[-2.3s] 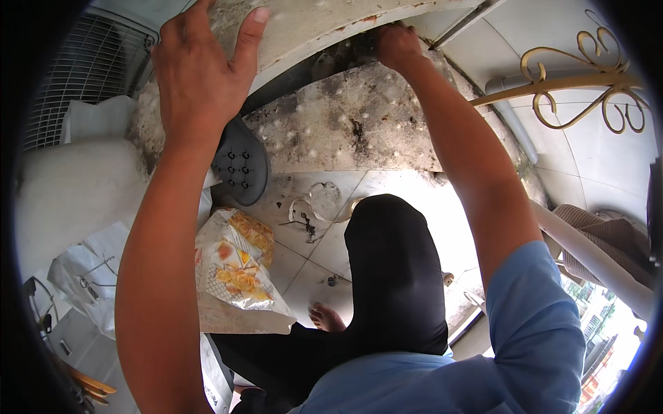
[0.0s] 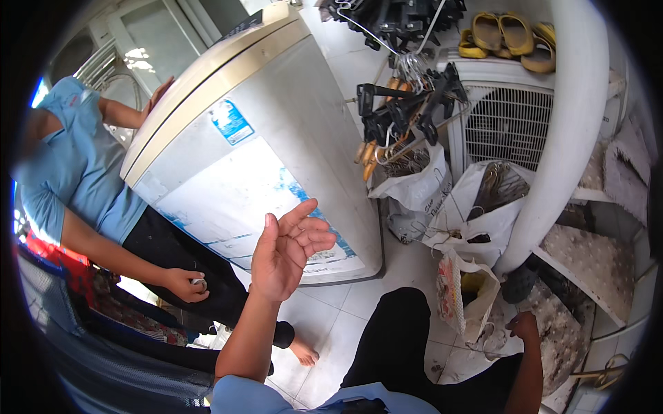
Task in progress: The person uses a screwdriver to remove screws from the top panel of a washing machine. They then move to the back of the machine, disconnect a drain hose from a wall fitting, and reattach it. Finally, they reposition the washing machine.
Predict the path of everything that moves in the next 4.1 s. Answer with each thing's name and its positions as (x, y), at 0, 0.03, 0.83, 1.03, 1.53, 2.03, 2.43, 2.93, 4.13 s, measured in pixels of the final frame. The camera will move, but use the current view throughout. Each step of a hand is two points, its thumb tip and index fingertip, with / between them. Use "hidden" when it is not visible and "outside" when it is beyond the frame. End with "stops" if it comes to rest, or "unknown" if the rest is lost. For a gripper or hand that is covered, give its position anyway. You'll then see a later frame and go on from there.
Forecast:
left hand: (264, 217)/(319, 205) (254, 215)/(299, 197) (175, 29)/(185, 41) (201, 40)/(202, 43) (210, 63)/(211, 67) (230, 54)/(217, 58) (222, 40)/(214, 45) unknown
right hand: (508, 330)/(508, 325) (513, 324)/(514, 321) (532, 202)/(529, 183) (560, 102)/(555, 98) unknown

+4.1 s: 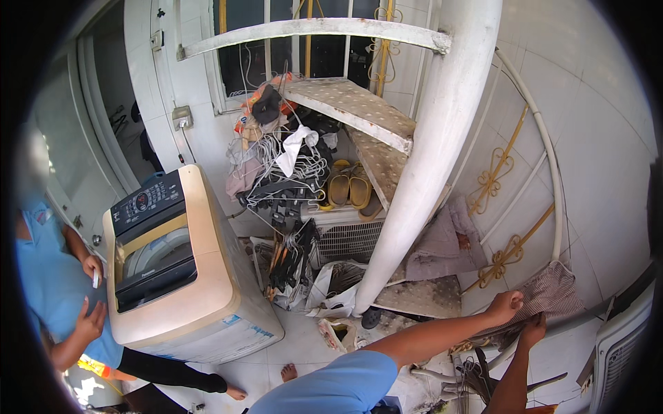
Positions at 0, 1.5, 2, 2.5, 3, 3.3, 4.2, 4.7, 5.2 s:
striped brownish cloth: (544, 296) (489, 311) stops
left hand: (518, 302)/(517, 299) (124, 315)/(120, 312) (125, 328)/(120, 325) (124, 333)/(119, 328) (123, 323)/(118, 317) (123, 330)/(118, 325) (130, 308)/(127, 312) (131, 308)/(126, 312) (125, 314)/(126, 313)
right hand: (537, 315)/(544, 310) (209, 276)/(210, 262) (210, 286)/(215, 275) (208, 286)/(216, 275) (206, 286)/(213, 275) (208, 284)/(210, 281) (222, 257)/(227, 244) (220, 261)/(226, 249) (201, 285)/(199, 279)

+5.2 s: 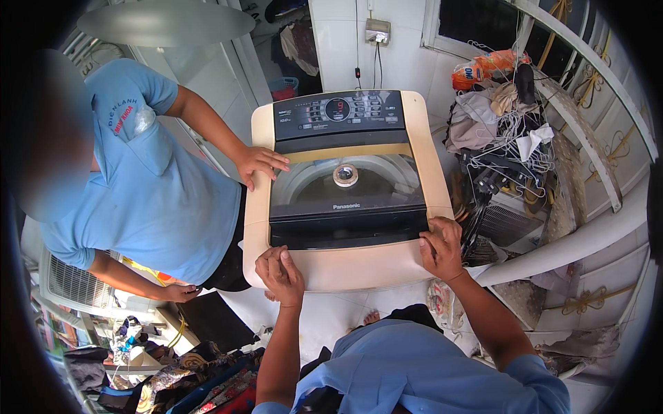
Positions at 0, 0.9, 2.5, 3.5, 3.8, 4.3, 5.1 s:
left hand: (285, 251)/(285, 249) (280, 260)/(280, 258) (368, 126)/(353, 109) (326, 147)/(307, 133) (347, 142)/(331, 126) (351, 133)/(332, 123) (297, 244)/(293, 254)
right hand: (421, 241)/(423, 234) (383, 135)/(391, 124) (383, 136)/(391, 133) (384, 135)/(392, 132) (384, 137)/(393, 133) (381, 134)/(390, 131) (385, 131)/(393, 138)

